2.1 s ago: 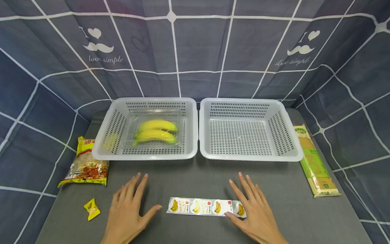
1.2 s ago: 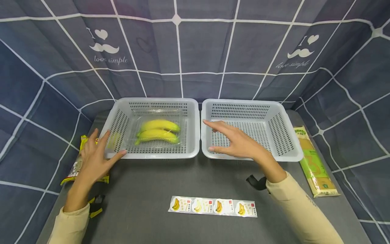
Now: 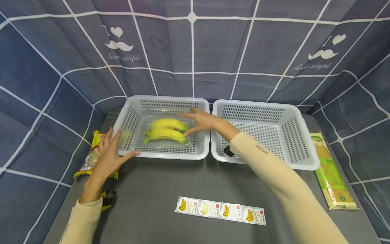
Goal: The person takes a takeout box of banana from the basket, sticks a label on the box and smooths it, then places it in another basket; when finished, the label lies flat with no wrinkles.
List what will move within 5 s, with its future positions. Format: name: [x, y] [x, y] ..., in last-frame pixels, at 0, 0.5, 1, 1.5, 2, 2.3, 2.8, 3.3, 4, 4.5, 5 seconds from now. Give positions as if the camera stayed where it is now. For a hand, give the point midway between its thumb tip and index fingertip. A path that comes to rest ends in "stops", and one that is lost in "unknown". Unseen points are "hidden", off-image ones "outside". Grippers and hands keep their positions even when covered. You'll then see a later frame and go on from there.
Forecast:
clear plastic box of bananas: [166, 129] [165, 128] [165, 128] [166, 125] [169, 124] [174, 128] [181, 139] [190, 149] [201, 199] [208, 200] [209, 193]
right hand: [179, 125] [178, 122] [179, 119] [183, 113] [191, 109] [199, 113] [208, 124] [219, 135] [237, 182] [237, 191] [236, 187]

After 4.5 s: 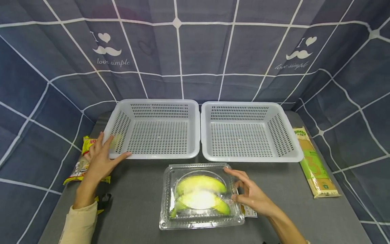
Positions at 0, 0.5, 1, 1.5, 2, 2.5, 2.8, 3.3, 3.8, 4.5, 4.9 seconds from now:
clear plastic box of bananas: [200, 196] [201, 190] [200, 190] [200, 190] [201, 191] [196, 189] stops
strip of banana labels: [249, 211] [249, 211] [249, 211] [249, 211] [249, 211] [249, 211] [249, 211] [240, 206] [242, 212] [240, 212] [258, 192]
left hand: [117, 145] [117, 145] [116, 146] [159, 191] [176, 205] [170, 208] stops
right hand: [227, 185] [227, 182] [226, 181] [232, 183] [239, 196] [239, 220] [238, 225] [235, 223] [234, 225] [244, 212] [271, 198]

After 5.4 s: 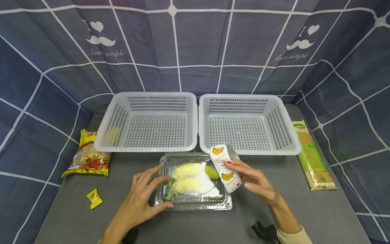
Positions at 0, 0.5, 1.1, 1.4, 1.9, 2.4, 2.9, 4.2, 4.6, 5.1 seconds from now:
strip of banana labels: [222, 161] [210, 166] [207, 165] [208, 161] [209, 162] [210, 163] [209, 161] [216, 162] stops
banana label sticker: [219, 155] [210, 168] [210, 171] [212, 171] [212, 169] [213, 171] [212, 170] [195, 173] [195, 183] [196, 183]
left hand: [170, 194] [197, 177] [200, 182] [201, 181] [202, 179] [204, 181] [204, 182] [182, 180] [185, 186] [188, 186]
right hand: [236, 178] [226, 181] [221, 177] [223, 176] [222, 174] [222, 176] [222, 173] [228, 169] stops

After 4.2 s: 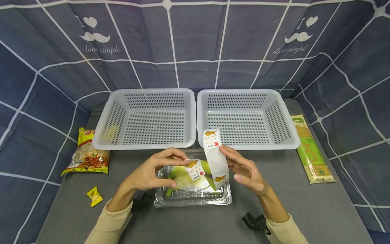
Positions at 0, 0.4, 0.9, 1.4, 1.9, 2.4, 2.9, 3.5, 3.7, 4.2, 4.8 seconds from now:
strip of banana labels: [215, 157] [217, 157] [217, 157] [217, 157] [217, 157] [217, 158] [219, 158] [224, 161] [228, 167] [236, 188] [251, 205]
banana label sticker: [195, 169] [195, 178] [196, 179] [195, 176] [195, 175] [191, 175] [193, 175] stops
left hand: [181, 176] [185, 182] [188, 182] [189, 182] [191, 187] [191, 187] [192, 195] [191, 196] [189, 193] [169, 182] [165, 176]
right hand: [227, 164] [229, 164] [229, 165] [229, 165] [229, 165] [229, 165] [231, 165] [238, 169] [243, 176] [252, 194] [264, 205]

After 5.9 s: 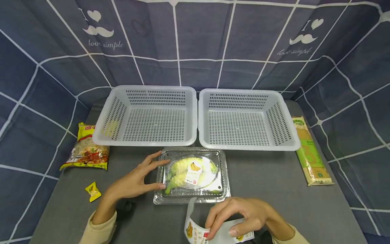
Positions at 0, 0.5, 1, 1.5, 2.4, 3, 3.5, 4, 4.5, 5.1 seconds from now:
clear plastic box of bananas: [192, 176] [192, 176] [192, 176] [192, 176] [192, 175] [192, 175] [193, 181] [201, 187] [201, 157] [208, 133]
strip of banana labels: [215, 234] [211, 222] [211, 219] [210, 214] stops
banana label sticker: [194, 173] [194, 173] [194, 173] [194, 173] [194, 173] [195, 171] [196, 180] [205, 184] [202, 154] [209, 128]
left hand: [165, 174] [164, 174] [164, 173] [165, 173] [164, 175] [164, 175] [164, 180] [166, 180] [163, 154] [176, 129]
right hand: [218, 236] [210, 226] [220, 213] [262, 153] [279, 133] [277, 133] unknown

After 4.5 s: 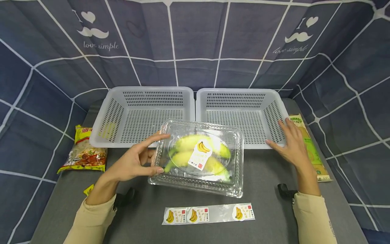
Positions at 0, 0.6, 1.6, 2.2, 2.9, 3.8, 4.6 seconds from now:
clear plastic box of bananas: [199, 157] [206, 133] [231, 114] [234, 117] [240, 121] [237, 122] [237, 122]
banana label sticker: [200, 155] [207, 128] [235, 109] [242, 114] [244, 118] [241, 118] [241, 118]
left hand: [162, 155] [173, 130] [210, 106] [223, 108] [222, 125] [220, 125] [193, 158]

